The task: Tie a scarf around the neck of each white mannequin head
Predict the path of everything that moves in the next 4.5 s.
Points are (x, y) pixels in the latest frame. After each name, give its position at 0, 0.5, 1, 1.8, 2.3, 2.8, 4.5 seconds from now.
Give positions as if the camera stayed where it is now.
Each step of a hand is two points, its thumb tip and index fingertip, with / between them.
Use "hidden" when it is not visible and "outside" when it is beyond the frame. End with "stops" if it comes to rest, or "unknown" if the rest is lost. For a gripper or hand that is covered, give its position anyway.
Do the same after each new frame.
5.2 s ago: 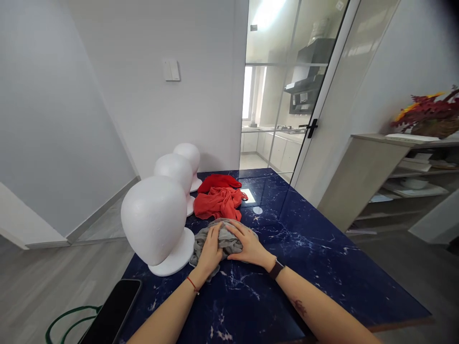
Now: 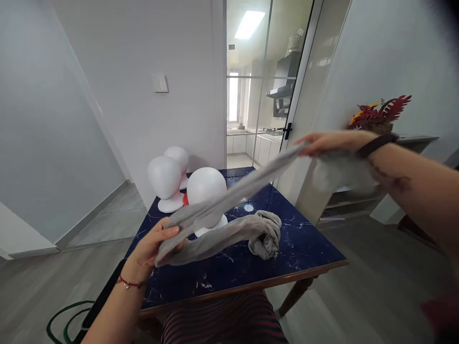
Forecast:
gray scarf: (233, 229) (235, 212) (249, 254) (249, 247) (254, 226) (238, 243) (235, 261)
left hand: (180, 229)/(180, 240) (226, 221)/(233, 220) (240, 205)/(253, 214) (200, 262)/(217, 249) (161, 224)/(164, 226) unknown
right hand: (296, 147)/(304, 159) (348, 87)/(348, 93) unknown

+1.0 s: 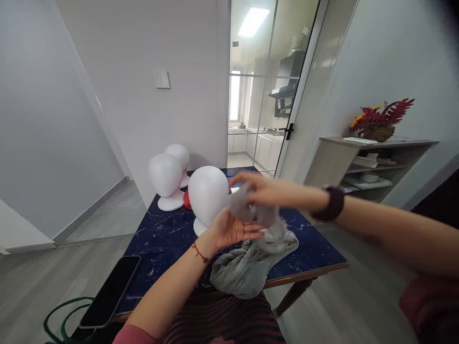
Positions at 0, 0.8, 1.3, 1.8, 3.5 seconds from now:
gray scarf: (251, 256) (252, 250) (257, 228) (239, 244) (235, 262)
left hand: (242, 206)/(255, 215) (202, 264)/(218, 251) (162, 224)/(164, 226) unknown

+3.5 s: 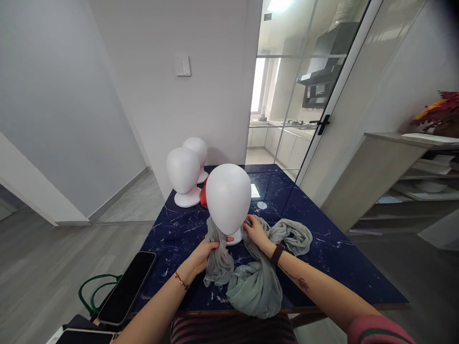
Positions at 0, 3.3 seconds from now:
gray scarf: (255, 275) (220, 208)
left hand: (224, 244)/(228, 235) (218, 232)/(230, 237)
right hand: (244, 223)/(241, 218) (234, 127)/(222, 126)

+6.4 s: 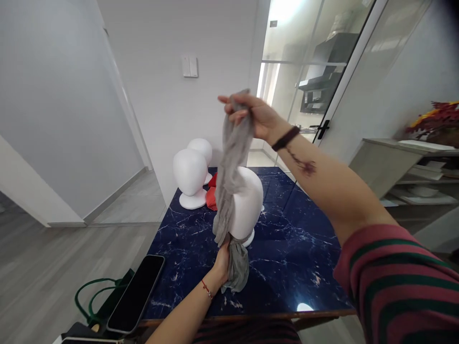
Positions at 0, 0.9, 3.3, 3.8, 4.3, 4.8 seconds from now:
gray scarf: (228, 201) (238, 256) (236, 247) (250, 272) (245, 268) (240, 257)
left hand: (230, 233)/(246, 239) (244, 242)/(244, 237) (185, 246)/(184, 240) (235, 263)/(242, 256) (235, 253)/(232, 253) (234, 249)/(231, 252)
right hand: (235, 100)/(219, 107) (337, 239)/(338, 242) (253, 268)/(245, 251) (239, 268)/(234, 265) (242, 281)/(239, 269) (248, 269)/(249, 248)

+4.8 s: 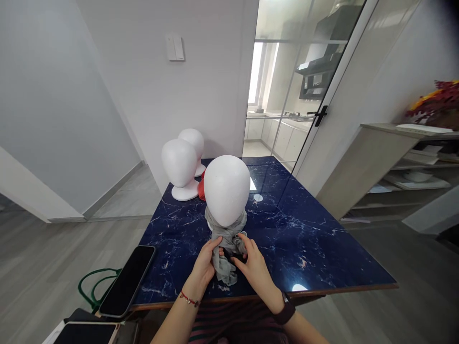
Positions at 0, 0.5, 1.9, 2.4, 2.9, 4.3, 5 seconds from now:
gray scarf: (227, 245) (223, 243) (225, 247) (228, 244) (228, 231) (227, 255) (228, 253)
left hand: (222, 238)/(218, 241) (222, 240)/(219, 237) (220, 244)/(219, 244) (230, 254)/(227, 256) (199, 226)/(198, 229) (220, 262)/(224, 269) (215, 224)/(211, 223)
right hand: (235, 256)/(237, 237) (234, 243)/(225, 234) (238, 242)/(237, 238) (229, 252)/(232, 250) (245, 225)/(244, 229) (240, 266)/(239, 264) (242, 210)/(240, 206)

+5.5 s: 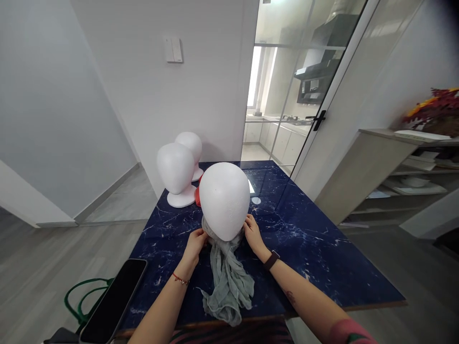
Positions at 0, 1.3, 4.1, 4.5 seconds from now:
white mannequin head: (224, 201) (223, 198) (274, 148) (274, 148)
gray scarf: (226, 268) (226, 264) (269, 178) (269, 178)
left hand: (213, 230)/(211, 236) (206, 227)/(209, 226) (240, 223)/(244, 221) (238, 227)/(242, 228)
right hand: (242, 220)/(237, 222) (241, 222)/(236, 220) (291, 183)/(290, 183) (268, 218)/(267, 216)

